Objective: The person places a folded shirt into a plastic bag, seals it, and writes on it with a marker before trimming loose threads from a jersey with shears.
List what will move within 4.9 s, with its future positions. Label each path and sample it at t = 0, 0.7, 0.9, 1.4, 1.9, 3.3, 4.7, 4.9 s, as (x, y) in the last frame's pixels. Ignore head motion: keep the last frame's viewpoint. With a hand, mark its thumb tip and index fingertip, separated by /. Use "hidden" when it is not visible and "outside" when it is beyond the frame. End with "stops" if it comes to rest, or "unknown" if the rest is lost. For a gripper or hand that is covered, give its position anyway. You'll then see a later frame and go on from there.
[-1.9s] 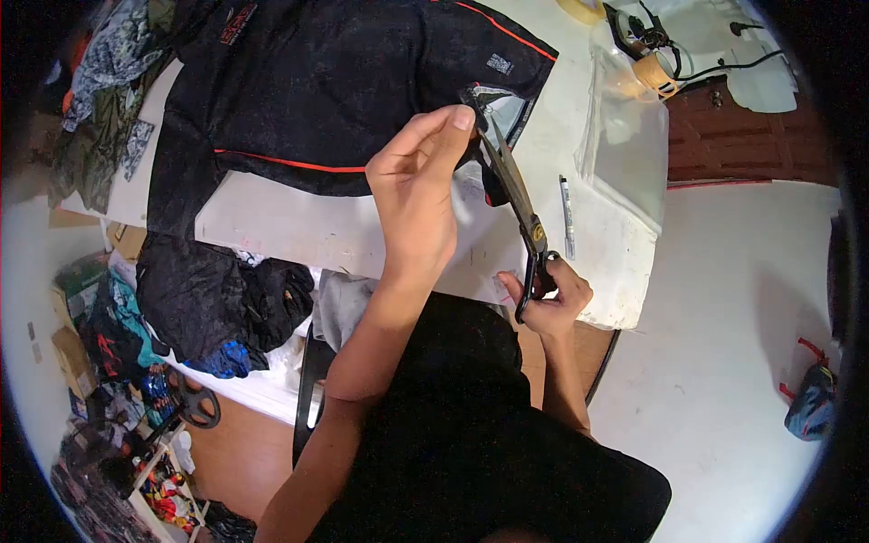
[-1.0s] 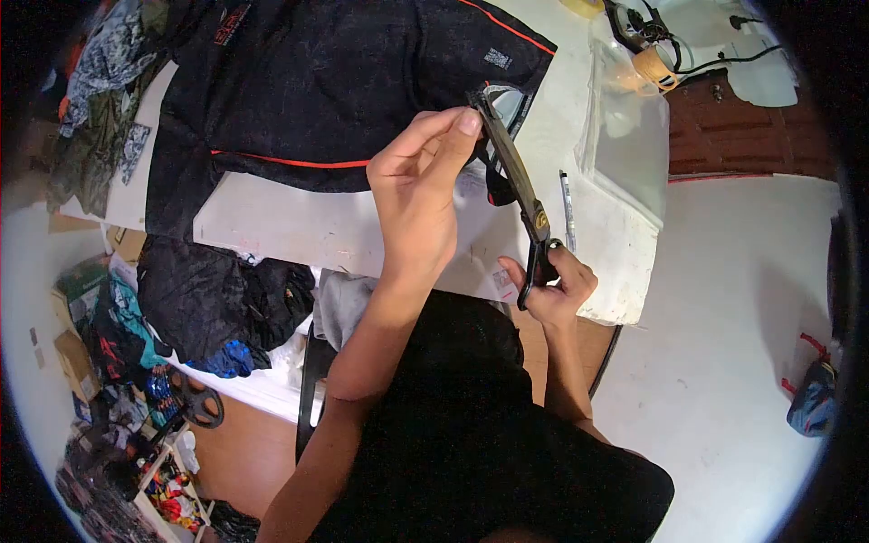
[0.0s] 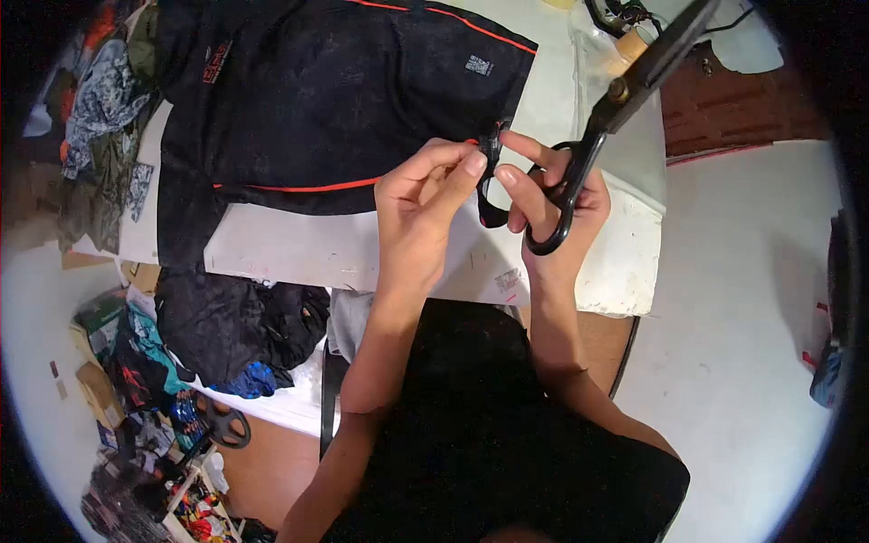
large tailor shears: (614, 106) (582, 177) (547, 206) (511, 236) (515, 237) (622, 149) (634, 125) (638, 126)
black jersey with orange piping: (333, 109) (329, 115) (324, 123) (319, 132) (323, 131) (338, 114) stops
left hand: (480, 164)/(484, 153) (455, 150)/(462, 139) (433, 144)/(443, 130) (418, 148)/(428, 129) (429, 156)/(438, 132) (453, 159)/(458, 151) (489, 188)/(490, 170) (494, 187)/(494, 168)
right hand: (507, 169)/(549, 180) (520, 248)/(550, 254) (506, 278)/(537, 276) (485, 300)/(532, 297) (487, 296)/(532, 291) (533, 211)/(567, 220) (510, 181)/(558, 196) (523, 176)/(565, 196)

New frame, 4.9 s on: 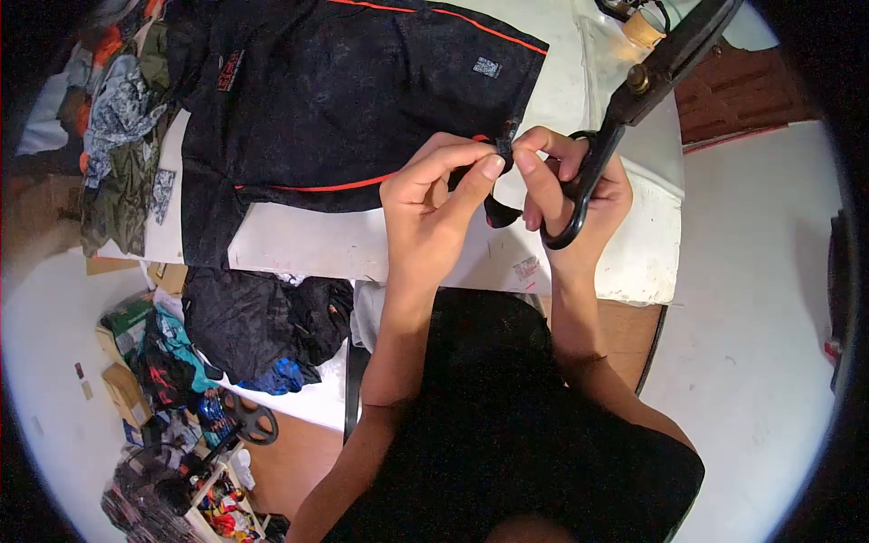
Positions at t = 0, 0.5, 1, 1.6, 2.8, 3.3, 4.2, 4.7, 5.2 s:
large tailor shears: (630, 98) (618, 120) (621, 91) (600, 80) (539, 138) (562, 120) (609, 166) (607, 158) (598, 145)
black jersey with orange piping: (346, 109) (345, 111) (355, 108) (357, 109) (349, 110) (347, 111) (345, 126) (347, 128) (354, 117)
left hand: (494, 169)/(493, 151) (488, 162)/(487, 147) (501, 173)/(502, 166) (503, 181)/(504, 175) (414, 130)/(425, 122) (448, 217)/(444, 206) (491, 195)/(485, 207) (507, 200)/(498, 203) (421, 233)/(413, 217)
right hand: (520, 156)/(565, 173) (520, 187)/(563, 197) (529, 153)/(569, 168) (517, 165)/(565, 172) (488, 240)/(520, 203) (502, 203)/(531, 192) (511, 222)/(557, 220) (539, 211)/(568, 224) (540, 197)/(565, 208)

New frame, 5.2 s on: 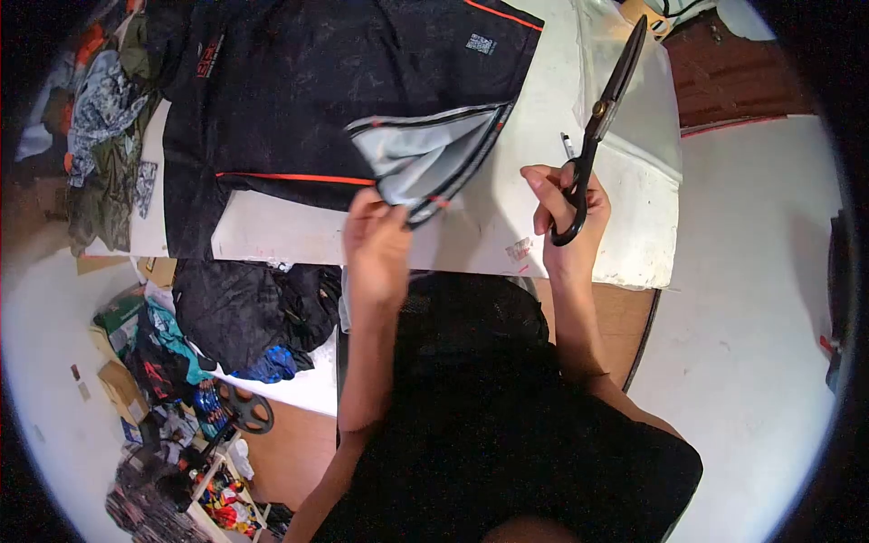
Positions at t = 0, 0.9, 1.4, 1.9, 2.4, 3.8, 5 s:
large tailor shears: (597, 122) (555, 127) (535, 162) (527, 204) (517, 202) (522, 152) (545, 99)
black jersey with orange piping: (333, 95) (295, 83) (294, 83) (262, 110) (246, 121) (246, 130) (261, 128)
left hand: (406, 216)/(398, 199) (448, 126)/(454, 108) (431, 104)/(441, 99) (404, 109)/(406, 90) (394, 120)/(372, 86) (386, 137)/(352, 113) (427, 157)/(441, 158)
right hand: (534, 176)/(561, 188) (524, 194)/(545, 199) (533, 236)/(551, 239) (566, 284)/(555, 262) (572, 279)/(559, 259) (546, 240)/(546, 240) (521, 177)/(540, 191)

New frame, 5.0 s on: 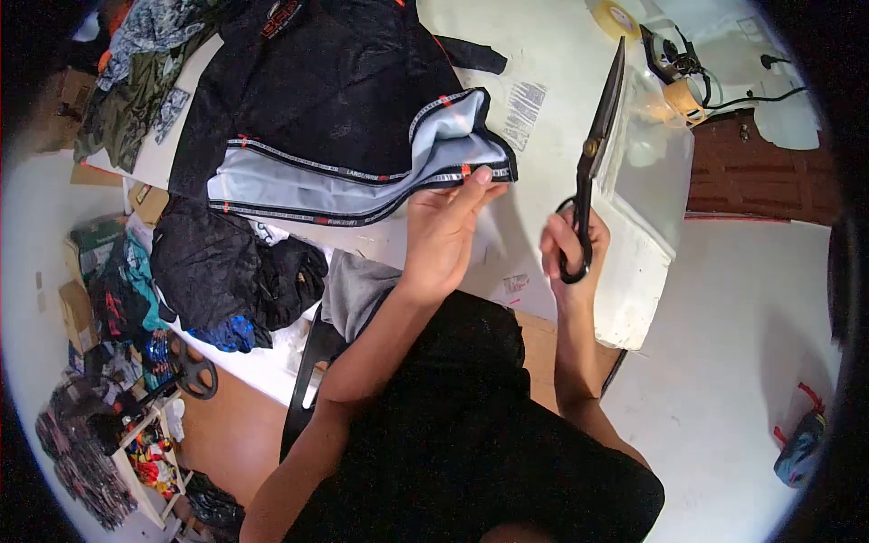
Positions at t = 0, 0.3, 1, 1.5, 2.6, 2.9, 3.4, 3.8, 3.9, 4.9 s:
large tailor shears: (591, 157) (554, 234) (527, 244) (533, 250) (532, 250) (531, 248) (532, 246) (546, 244) (561, 243) (526, 248)
left hand: (477, 174)/(489, 179) (466, 147)/(476, 140) (475, 146)/(484, 131) (476, 148)/(484, 136) (481, 151)/(488, 136) (473, 153)/(487, 135) stops
right hand: (550, 217)/(561, 234) (550, 320)/(547, 307) (540, 327)/(534, 316) (543, 332)/(539, 321) (555, 331)/(543, 318) (554, 327)/(544, 317) (545, 324)/(545, 321) (537, 319)/(544, 327) (549, 315)/(549, 323) (531, 328)/(538, 331)

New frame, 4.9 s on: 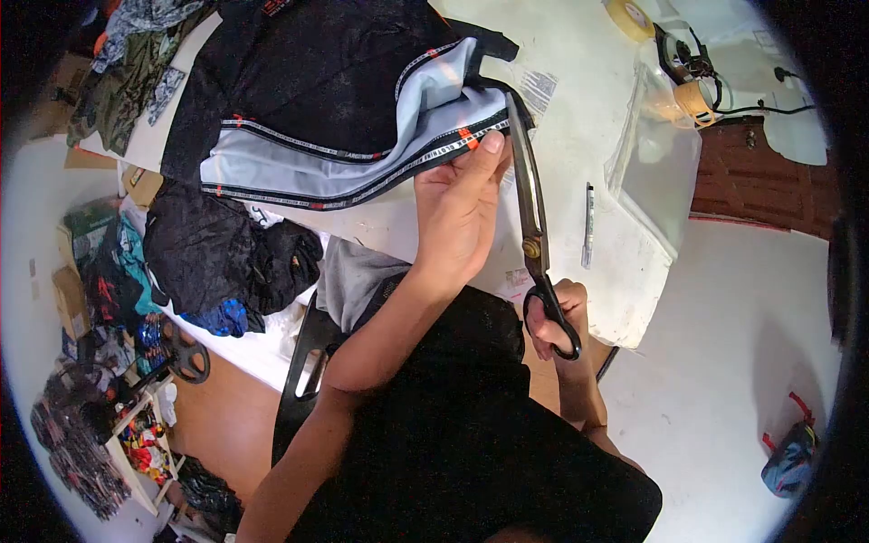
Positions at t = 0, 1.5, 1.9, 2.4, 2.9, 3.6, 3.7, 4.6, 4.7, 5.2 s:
large tailor shears: (535, 244) (545, 256) (576, 254) (549, 265) (563, 258) (557, 183) (540, 182) (525, 203) (532, 210) (555, 232)
left hand: (482, 141)/(498, 125) (498, 146)/(508, 141) (503, 151)/(511, 136) (498, 150)/(514, 150) (496, 150)/(509, 141) (526, 164)/(552, 168) (534, 176)/(555, 165) (499, 200)/(529, 180) (504, 206)/(534, 186) (533, 214)/(566, 215)
right hand: (537, 328)/(542, 330) (532, 343)/(545, 331) (550, 336)/(558, 333) (544, 356)/(547, 336) (546, 336)/(555, 337) (519, 263)/(558, 242) (508, 260)/(560, 230) (559, 217)/(561, 190) (558, 214)/(559, 193) (571, 237)/(576, 228)

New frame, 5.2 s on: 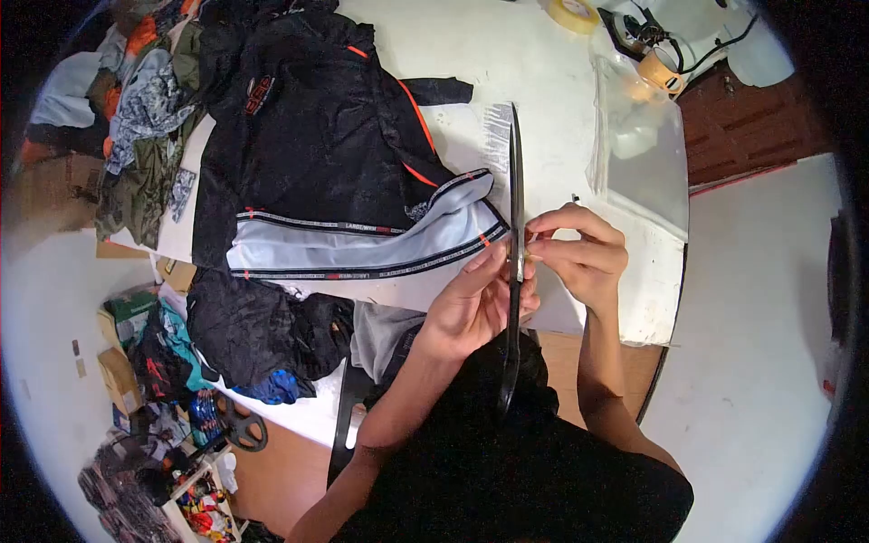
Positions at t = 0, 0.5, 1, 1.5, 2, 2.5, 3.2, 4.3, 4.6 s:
large tailor shears: (517, 255) (501, 251) (476, 227) (465, 229) (470, 224) (559, 219) (486, 203) (436, 38) (437, 40)
black jersey with orange piping: (326, 155) (326, 155) (326, 155) (326, 155) (326, 155) (350, 104) (342, 109) (367, 105) (364, 107)
left hand: (493, 244)/(528, 236) (479, 242)/(502, 230) (458, 226)/(479, 208) (450, 226)/(465, 210) (387, 241)/(346, 194) (517, 80)/(500, 60) (343, 242)/(300, 219) (378, 24)/(377, 15) (363, 34)/(371, 26)
right hand: (535, 255)/(531, 246) (538, 284)/(528, 252) (517, 334)/(485, 266) (483, 301)/(458, 286) (474, 288)/(485, 303) (545, 272)/(552, 297) (486, 258)/(501, 277) (416, 65)/(426, 86) (415, 65)/(425, 83)

